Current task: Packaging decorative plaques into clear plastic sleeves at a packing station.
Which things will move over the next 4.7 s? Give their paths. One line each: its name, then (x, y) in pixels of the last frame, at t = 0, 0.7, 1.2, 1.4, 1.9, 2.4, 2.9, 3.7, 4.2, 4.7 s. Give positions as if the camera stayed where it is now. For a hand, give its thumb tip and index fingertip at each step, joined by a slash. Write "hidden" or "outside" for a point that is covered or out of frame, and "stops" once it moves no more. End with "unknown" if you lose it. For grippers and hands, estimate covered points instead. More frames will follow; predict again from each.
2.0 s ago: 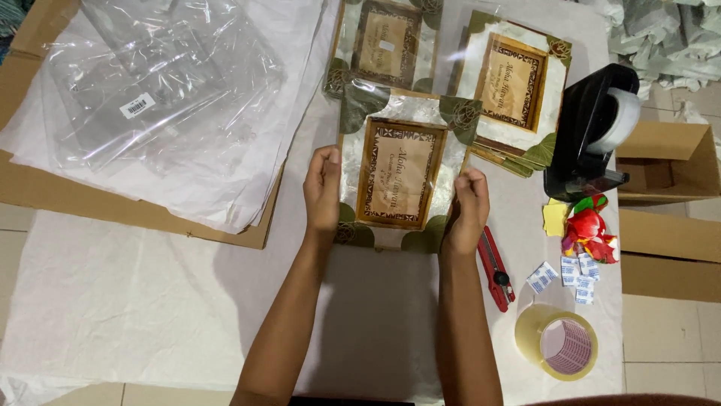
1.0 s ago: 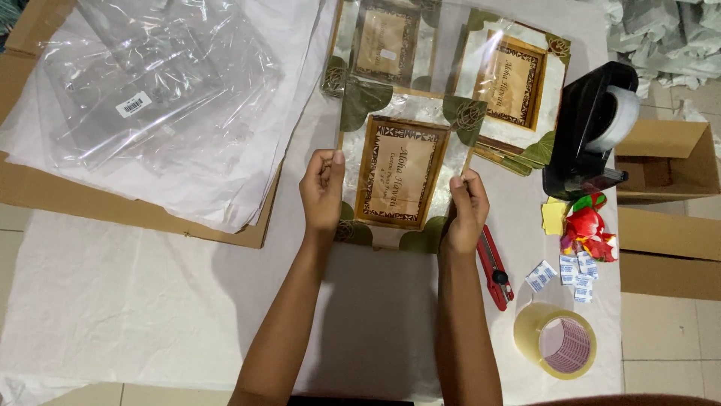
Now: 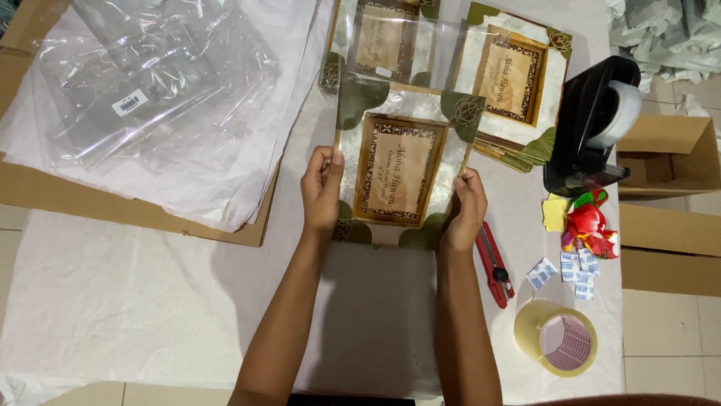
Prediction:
decorative plaque with green corners and tan back: (400, 167) (393, 165) (392, 164) (392, 164) (390, 165) (395, 164) (383, 161) (376, 148) (375, 146) (376, 133)
clear plastic sleeve with barcode label: (406, 115) (398, 119) (396, 124) (396, 125) (393, 129) (397, 131) (384, 133) (379, 125) (377, 132) (378, 124)
left hand: (338, 154)/(344, 166) (328, 154)/(335, 157) (327, 151)/(333, 160) (327, 151)/(335, 161) (324, 154)/(327, 171) (327, 153)/(337, 166) (322, 147)/(332, 162) (342, 154)/(316, 119) (348, 228)/(328, 131) (342, 212)/(322, 128)
right hand: (463, 181)/(457, 176) (449, 183)/(448, 177) (446, 176)/(443, 172) (447, 177)/(446, 178) (440, 170)/(436, 169) (445, 180)/(441, 180) (428, 175)/(436, 160) (397, 191)/(442, 144) (402, 236)/(440, 146) (397, 222)/(440, 143)

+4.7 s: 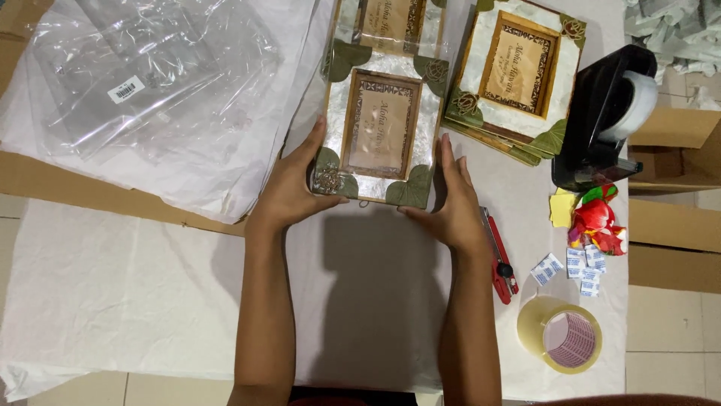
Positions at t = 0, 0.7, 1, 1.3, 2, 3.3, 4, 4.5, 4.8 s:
decorative plaque with green corners and tan back: (381, 124) (381, 112) (382, 112) (382, 112) (381, 107) (384, 102) (384, 99) (384, 99) (391, 97)
clear plastic sleeve with barcode label: (383, 115) (381, 107) (382, 108) (382, 109) (381, 106) (384, 102) (384, 99) (384, 99) (391, 97)
left hand: (345, 205)/(326, 118) (348, 191)/(326, 118) (342, 191)/(326, 117) (343, 190)/(330, 120) (343, 183)/(336, 125) (352, 169)/(355, 146) (351, 166)/(350, 144) (352, 167)/(342, 125) (325, 164)/(290, 92)
right hand: (401, 216)/(447, 135) (404, 203)/(451, 136) (397, 202)/(445, 131) (394, 199)/(437, 133) (393, 192)/(433, 135) (402, 176)/(416, 143) (403, 179)/(408, 155) (425, 165)/(422, 150) (457, 169)/(463, 157)

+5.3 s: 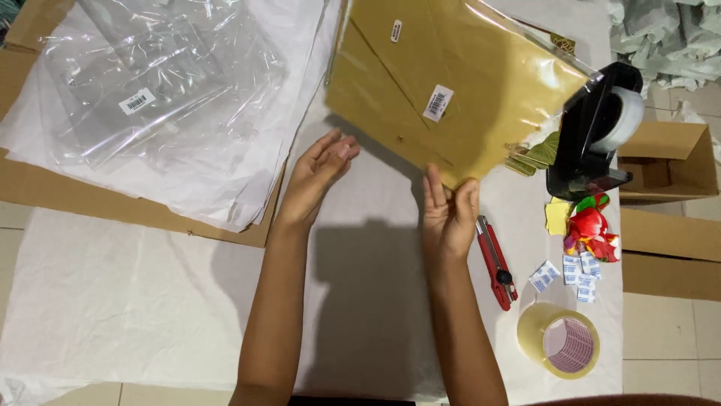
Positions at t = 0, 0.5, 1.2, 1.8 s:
decorative plaque with green corners and tan back: (444, 81) (353, 104) (353, 127) (358, 143)
clear plastic sleeve with barcode label: (444, 81) (353, 104) (353, 127) (358, 143)
left hand: (346, 151)/(339, 132) (298, 133)/(304, 115) (295, 125)/(307, 114) (316, 130)/(316, 116)
right hand: (469, 185)/(462, 170) (417, 183)/(412, 174) (423, 175)/(421, 189) (430, 179)/(428, 192)

